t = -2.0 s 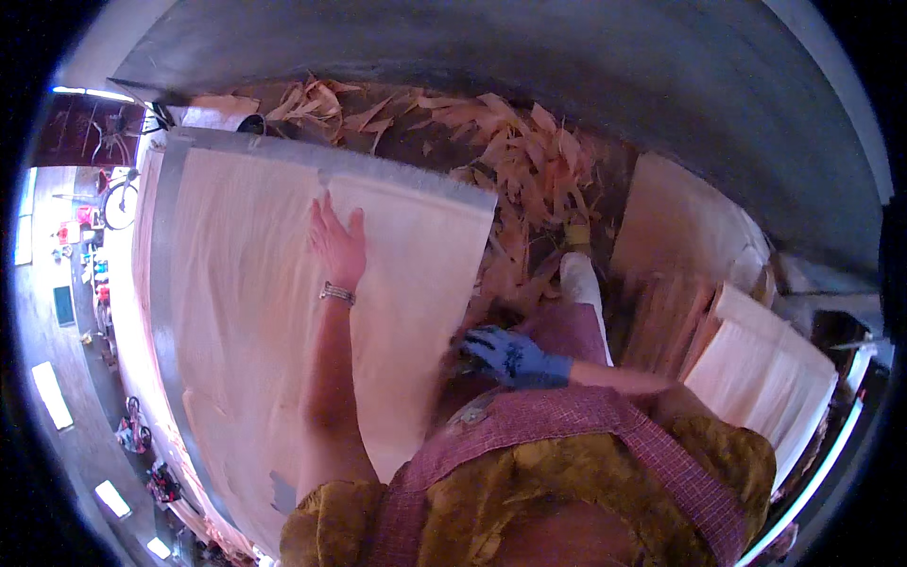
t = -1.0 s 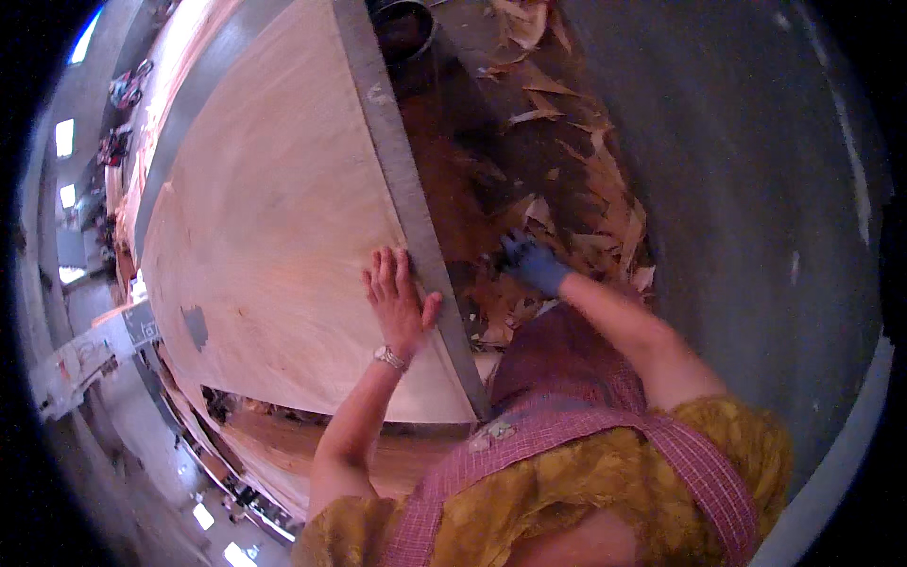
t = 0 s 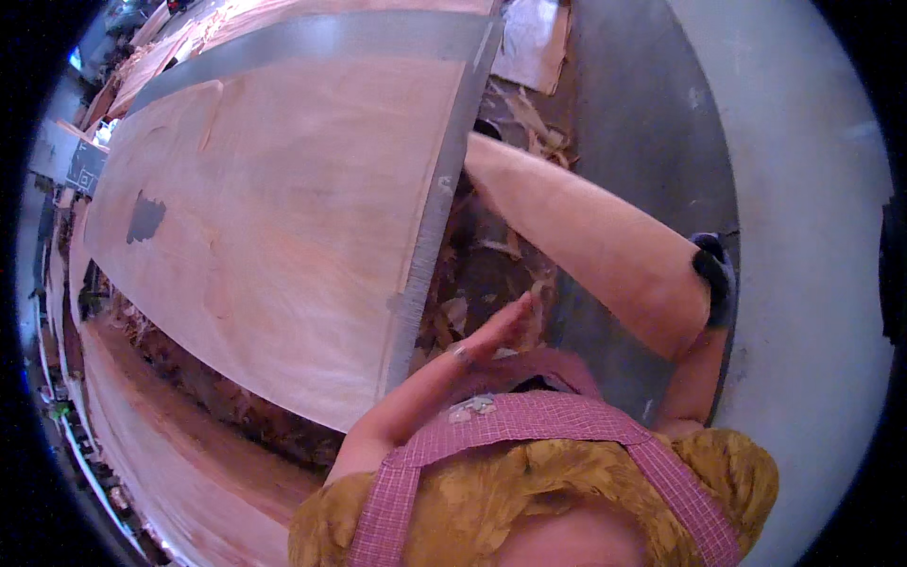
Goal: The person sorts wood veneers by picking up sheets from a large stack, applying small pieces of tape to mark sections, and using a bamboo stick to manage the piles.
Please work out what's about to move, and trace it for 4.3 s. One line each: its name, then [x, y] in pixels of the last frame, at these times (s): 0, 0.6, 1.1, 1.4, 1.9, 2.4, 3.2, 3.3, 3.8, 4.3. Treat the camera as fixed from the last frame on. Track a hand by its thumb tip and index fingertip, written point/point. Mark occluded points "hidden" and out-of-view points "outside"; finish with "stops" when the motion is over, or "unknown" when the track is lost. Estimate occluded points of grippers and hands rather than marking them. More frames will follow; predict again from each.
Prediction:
small utility knife: [453, 271] [501, 226] [390, 218] [390, 146] [360, 93] [400, 136] [402, 198] [391, 269] [421, 334] [408, 273]
rectangular veneer sheet: [595, 244] [369, 253] [297, 253] [313, 236] [318, 193] [344, 227] [230, 218] stops
left hand: [526, 301]/[530, 302] [389, 169]/[436, 143] [278, 282]/[293, 257] [258, 306]/[262, 315] [274, 270]/[280, 273] [331, 318]/[333, 328] [336, 300]/[330, 269] [336, 299]/[335, 265] [368, 292]/[340, 265] [373, 291]/[324, 259]
right hand: [697, 262]/[694, 243] [485, 253]/[499, 217] [384, 258]/[380, 257] [386, 170]/[396, 168] [364, 117]/[369, 114] [402, 152]/[400, 145] [410, 202]/[404, 198] [398, 277]/[403, 267] [428, 348]/[422, 329] [425, 276]/[416, 267]

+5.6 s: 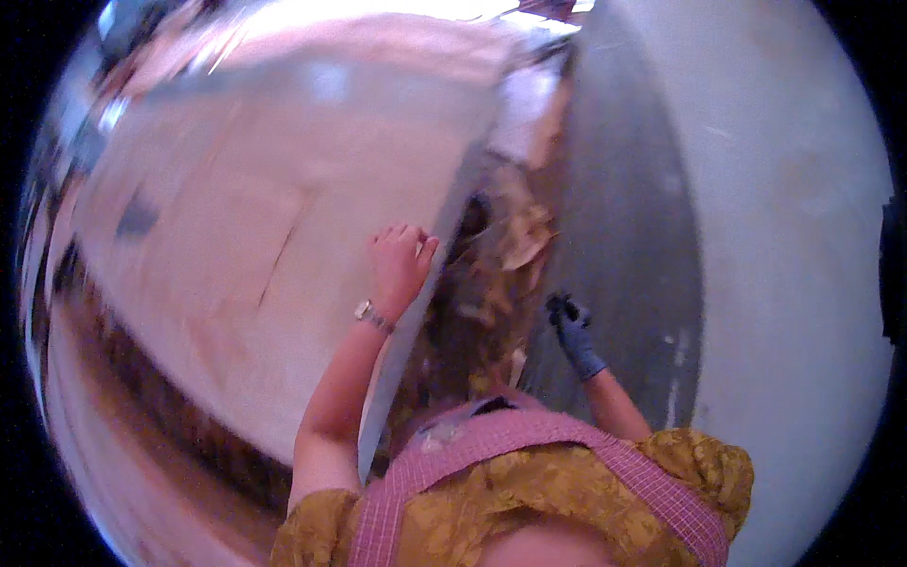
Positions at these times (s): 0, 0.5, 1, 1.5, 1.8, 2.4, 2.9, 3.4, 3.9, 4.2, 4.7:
small utility knife: [556, 302] [638, 323] [809, 194] [777, 299] [684, 291] [495, 275] hidden hidden hidden [408, 341] [344, 305]
long white tape strip: hidden hidden [719, 274] [696, 332] [652, 343] [492, 294] [479, 182] [470, 203] [430, 336] [434, 298] [389, 300]
left hand: [438, 242]/[430, 238] [833, 187]/[817, 165] [650, 299]/[643, 296] [715, 242]/[716, 248] [743, 239]/[737, 253] [487, 289]/[477, 292] [453, 236]/[450, 244] [444, 234]/[432, 242] [401, 479]/[401, 488] [415, 368]/[412, 375] [337, 352]/[330, 362]
right hand: [562, 304]/[557, 302] [645, 336]/[641, 329] [816, 210]/[820, 201] [763, 276]/[745, 261] [700, 283]/[700, 270] [509, 300]/[494, 273] [501, 168]/[500, 155] [466, 222]/[467, 218] [471, 216]/[473, 209] [420, 337]/[410, 341] [356, 314]/[364, 313]

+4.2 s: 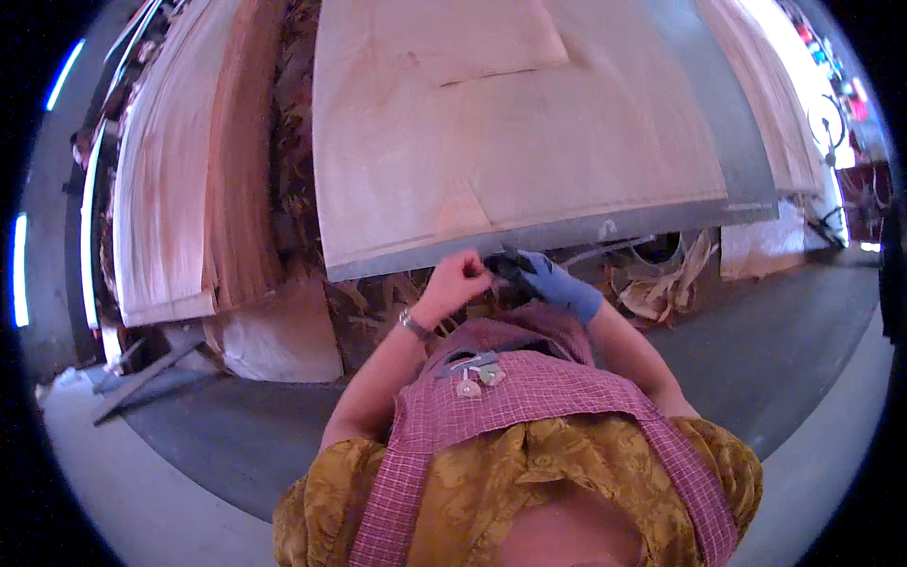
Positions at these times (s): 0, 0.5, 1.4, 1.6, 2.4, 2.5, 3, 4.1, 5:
small utility knife: [507, 255] [505, 166] [501, 207] [452, 199] [482, 222] [458, 217] [294, 204] [223, 68] outside
long white tape strip: [567, 258] [538, 211] [538, 242] [524, 233] [479, 244] [452, 242] hidden [220, 89] [285, 18]
left hand: [483, 276]/[474, 276] [452, 187]/[438, 186] [508, 244]/[494, 219] [452, 250]/[431, 232] [441, 232]/[436, 210] [405, 226]/[400, 206] [233, 277]/[208, 277] [211, 231]/[216, 234] outside
right hand: [518, 265]/[508, 257] [503, 184]/[509, 191] [516, 210]/[518, 205] [463, 211]/[467, 200] [489, 238]/[486, 239] [463, 237]/[463, 240] [297, 220]/[298, 222] [216, 85]/[219, 81] outside

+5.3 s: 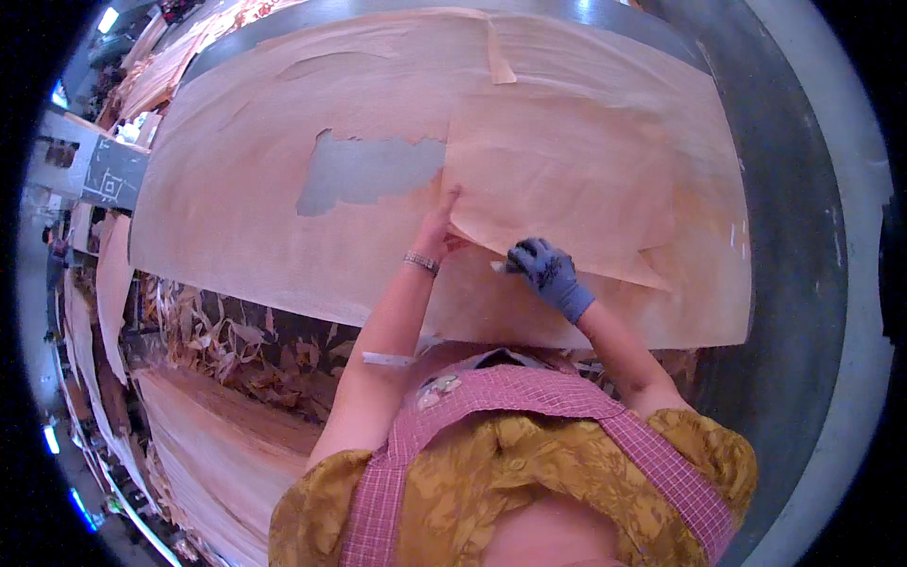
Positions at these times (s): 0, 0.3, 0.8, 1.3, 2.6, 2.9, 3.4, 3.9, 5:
small utility knife: [505, 265] [546, 199] [468, 195] [450, 192] [310, 190] [334, 221] [395, 236] [532, 183] [430, 112]
rectangular veneer sheet: [560, 184] [466, 188] [387, 192] [392, 187] [398, 203] stops
long white tape strip: [401, 360] [333, 360] [286, 355] [287, 348] [287, 313] [287, 316] [300, 324] [305, 323] [304, 304]
left hand: [461, 204]/[463, 213] [372, 209]/[374, 215] [294, 231]/[296, 239] [286, 229]/[287, 236] [291, 183]/[289, 168] [291, 183]/[290, 165] [319, 189]/[305, 170] [320, 192]/[307, 173] [332, 171]/[320, 143]
right hand: [520, 265]/[517, 256] [543, 205]/[548, 187] [471, 200]/[473, 178] [462, 197]/[464, 176] [318, 208]/[321, 195] [342, 234]/[343, 221] [414, 238]/[404, 230] [528, 177]/[526, 175] [441, 113]/[443, 109]

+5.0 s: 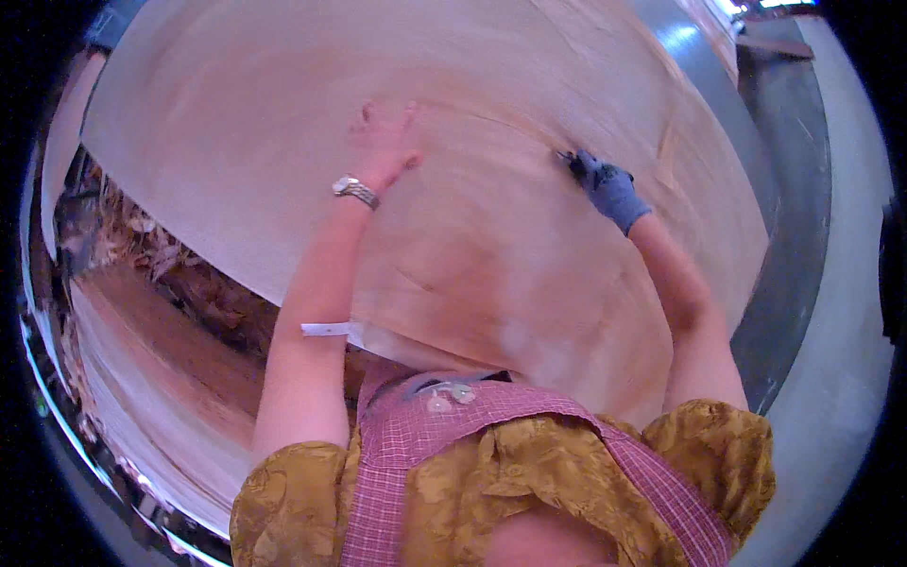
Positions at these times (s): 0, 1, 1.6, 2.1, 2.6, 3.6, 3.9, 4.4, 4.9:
small utility knife: [567, 157] [566, 333] [708, 236] [570, 313] [645, 318] [643, 243] [570, 276] [554, 341] [543, 313]
long white tape strip: [337, 330] [386, 317] [390, 324] [398, 313] [333, 315] [355, 347] [404, 311] [421, 260] [422, 314]
curved veneer offcut: hidden [615, 209] [690, 233] [700, 400] [700, 400] [700, 400] [700, 400] [686, 288] [651, 211]
narrow veneer strip: hidden [564, 343] [564, 343] [575, 339] [610, 318] [677, 275] [644, 272] [623, 321] [608, 270]
left hand: [417, 157]/[417, 107] [521, 225]/[545, 179] [520, 226]/[533, 168] [527, 228]/[542, 167] [482, 217]/[500, 161] [501, 224]/[512, 164] [607, 211]/[578, 176] [602, 141]/[585, 134] [556, 241]/[543, 239]
right hand: [579, 173]/[581, 166] [566, 347]/[575, 339] [698, 246]/[702, 240] [583, 320]/[580, 311] [644, 318]/[646, 317] [644, 252]/[655, 243] [576, 273]/[592, 255] [560, 329]/[577, 313] [561, 291]/[577, 268]

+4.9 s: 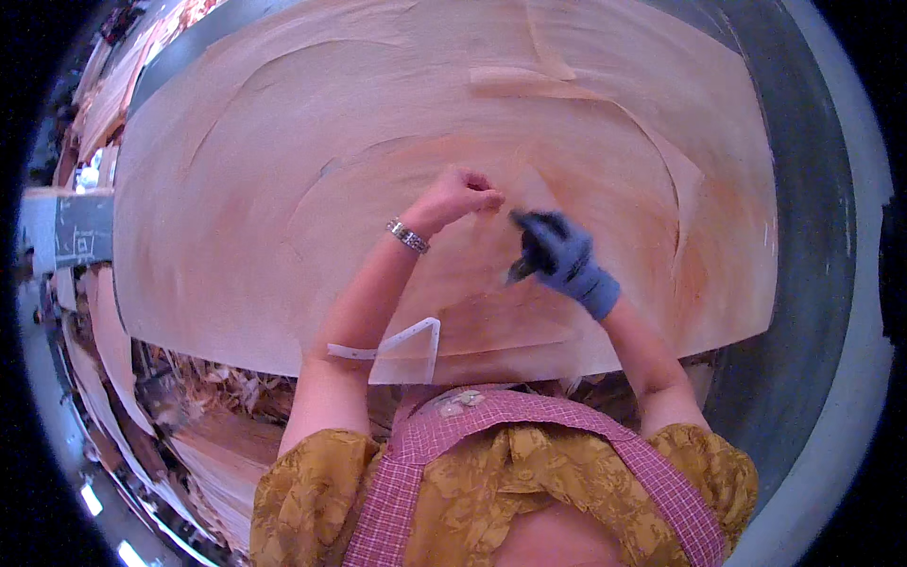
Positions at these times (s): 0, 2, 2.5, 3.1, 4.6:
small utility knife: [519, 271] [438, 120] [440, 130] [442, 131] [411, 125]
long white tape strip: [422, 326] [426, 342] [433, 345] [434, 344] [421, 338]
narrow veneer strip: [522, 196] [367, 169] [374, 177] [378, 178] [363, 163]
left hand: [502, 200]/[495, 206] [431, 214]/[367, 177] [432, 221]/[375, 180] [433, 224]/[382, 176] [391, 194]/[354, 178]
right hand: [528, 241]/[521, 212] [448, 138]/[452, 141] [448, 147]/[452, 147] [449, 150]/[461, 149] [417, 145]/[430, 145]

